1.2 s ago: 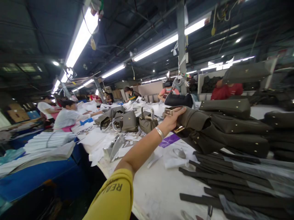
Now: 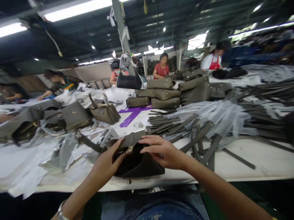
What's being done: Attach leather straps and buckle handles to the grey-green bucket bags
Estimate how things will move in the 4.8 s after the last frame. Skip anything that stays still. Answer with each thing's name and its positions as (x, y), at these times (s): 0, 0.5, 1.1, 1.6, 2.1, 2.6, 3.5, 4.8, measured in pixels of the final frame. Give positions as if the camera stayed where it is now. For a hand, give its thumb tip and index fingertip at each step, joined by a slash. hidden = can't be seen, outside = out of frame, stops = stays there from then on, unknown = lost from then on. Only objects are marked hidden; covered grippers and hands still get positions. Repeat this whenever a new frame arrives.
grey-green bucket bag with gold clasp: (136, 157) (136, 164) (138, 155) (136, 155) (130, 162) (136, 148) (132, 144) (132, 144)
leather strap in plastic sleeve: hidden hidden hidden (165, 151) (154, 175) (161, 152) (136, 163) (143, 189)
left hand: (124, 152)/(122, 135) (115, 156)/(120, 140) (123, 141)/(132, 131) (125, 147)/(131, 131) (127, 156)/(133, 140) (131, 140)/(135, 126) (119, 169)/(121, 178) (147, 179)/(149, 185)
right hand: (155, 150)/(143, 151) (205, 112)/(198, 109) (195, 104)/(190, 101) (163, 160)/(162, 144) (153, 183)/(153, 157) (157, 157)/(158, 141) (163, 157)/(156, 151) (152, 165)/(153, 172)

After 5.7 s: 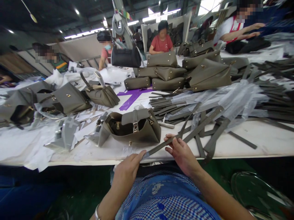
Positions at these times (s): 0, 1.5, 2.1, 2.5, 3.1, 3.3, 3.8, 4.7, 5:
leather strap in plastic sleeve: (146, 155) (147, 155) (147, 156) (144, 155) (146, 161) (147, 162) (146, 168) (143, 158) (144, 159)
left hand: (139, 161)/(145, 155) (143, 157)/(143, 156) (144, 157)/(143, 147) (144, 153)/(144, 162) (147, 157)/(147, 167) (149, 159)/(149, 169) (147, 164)/(148, 178) (144, 163)/(147, 156) (141, 162)/(144, 151)
right hand: (172, 138)/(167, 136) (168, 145)/(166, 142) (167, 146)/(166, 143) (171, 141)/(169, 142) (170, 141)/(166, 143) (168, 142)/(165, 144) (167, 147)/(164, 148) (165, 146)/(161, 147) (164, 151)/(162, 143)

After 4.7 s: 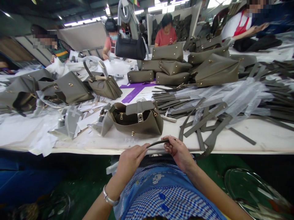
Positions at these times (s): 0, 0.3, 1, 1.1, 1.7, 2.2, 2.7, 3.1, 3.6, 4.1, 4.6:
grey-green bucket bag with gold clasp: (136, 119) (136, 119) (136, 119) (136, 119) (136, 119) (136, 119) (136, 119) (143, 121) (144, 122) (145, 126) (143, 126)
leather strap in plastic sleeve: (146, 147) (146, 148) (147, 151) (148, 150) (145, 147) (141, 141) (121, 151) (121, 140) (115, 144) (125, 138) (129, 142)
left hand: (146, 151)/(149, 146) (143, 150)/(147, 141) (151, 153)/(151, 148) (152, 153)/(152, 147) (150, 149)/(149, 143) (146, 139)/(145, 144) (140, 119)/(135, 132) (148, 108)/(144, 115) (140, 116)/(136, 122) (153, 110)/(144, 116) (156, 111)/(148, 113)
right hand: (168, 137)/(164, 138) (166, 142)/(165, 134) (169, 144)/(167, 136) (169, 144)/(167, 136) (166, 140)/(164, 130) (157, 133)/(152, 125) (158, 116)/(154, 111) (152, 110)/(151, 105) (157, 113)/(157, 108) (155, 117)/(152, 110) (154, 117)/(153, 113)

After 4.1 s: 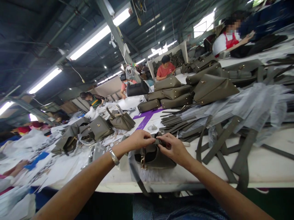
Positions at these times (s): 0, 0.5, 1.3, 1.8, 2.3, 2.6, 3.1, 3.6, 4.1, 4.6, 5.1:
leather strap in plastic sleeve: (135, 171) (138, 174) (141, 175) (147, 180) (144, 178) (142, 177) (139, 176) (143, 177) (144, 178) (147, 182) (147, 185)
right hand: (160, 146)/(156, 139) (159, 146)/(157, 142) (158, 147)/(156, 143) (159, 149)/(157, 142) (155, 150)/(156, 142) (156, 149)/(156, 142) (156, 151)/(155, 146) (157, 150)/(155, 145) (162, 144)/(159, 142) (164, 149)/(164, 150) (164, 152)/(164, 153)

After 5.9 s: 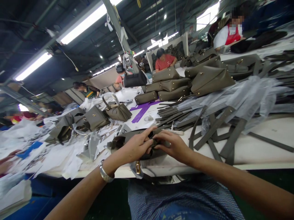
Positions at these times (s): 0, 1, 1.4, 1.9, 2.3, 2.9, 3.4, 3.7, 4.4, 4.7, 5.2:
grey-green bucket bag with gold clasp: (142, 145) (144, 144) (145, 144) (147, 140) (146, 142) (147, 142) (150, 141) (150, 140) (148, 140) (144, 142) (141, 143)
leather strap in plastic sleeve: (145, 176) (148, 171) (145, 146) (148, 144) (145, 148) (145, 147) (146, 145) stops
white-handled metal tool: (178, 132) (178, 132) (178, 132) (178, 132) (178, 132) (178, 132) (178, 132) (178, 132) (178, 132) (169, 130) (181, 128)
left hand: (152, 141)/(157, 128) (156, 149)/(157, 138) (151, 148)/(152, 141) (152, 146)/(152, 139) (151, 148)/(149, 141) (153, 146)/(150, 139) (152, 145)/(150, 141) (151, 144)/(150, 140) stops
right hand: (156, 147)/(154, 139) (158, 145)/(157, 144) (173, 141)/(174, 142) (168, 141)/(164, 136) (161, 145)/(161, 147) (160, 145)/(160, 145) (158, 144)/(160, 145) (157, 144)/(159, 144) (168, 132)/(167, 131) (171, 131)/(169, 131) (175, 130)/(170, 132)

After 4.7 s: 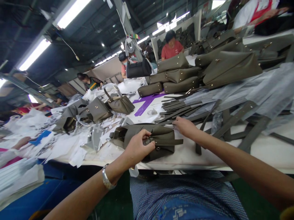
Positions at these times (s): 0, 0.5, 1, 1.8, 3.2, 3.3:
grey-green bucket bag with gold clasp: (147, 141) (144, 142) (140, 143) (137, 143) (88, 160) (88, 160)
leather strap in plastic sleeve: (149, 142) (150, 141) (149, 143) (151, 145) (130, 140) (136, 147)
white-handled metal tool: (174, 125) (188, 128) (166, 149) (171, 141) hidden hidden
left hand: (154, 142)/(152, 137) (154, 140)/(152, 136) (154, 142)/(152, 136) (157, 144)/(156, 138) (112, 175)/(120, 182) (115, 177)/(123, 181)
right hand: (176, 127)/(174, 126) (183, 128)/(176, 129) (161, 149)/(162, 153) (166, 141)/(166, 146) (134, 145)/(144, 152) (119, 185)/(118, 179)

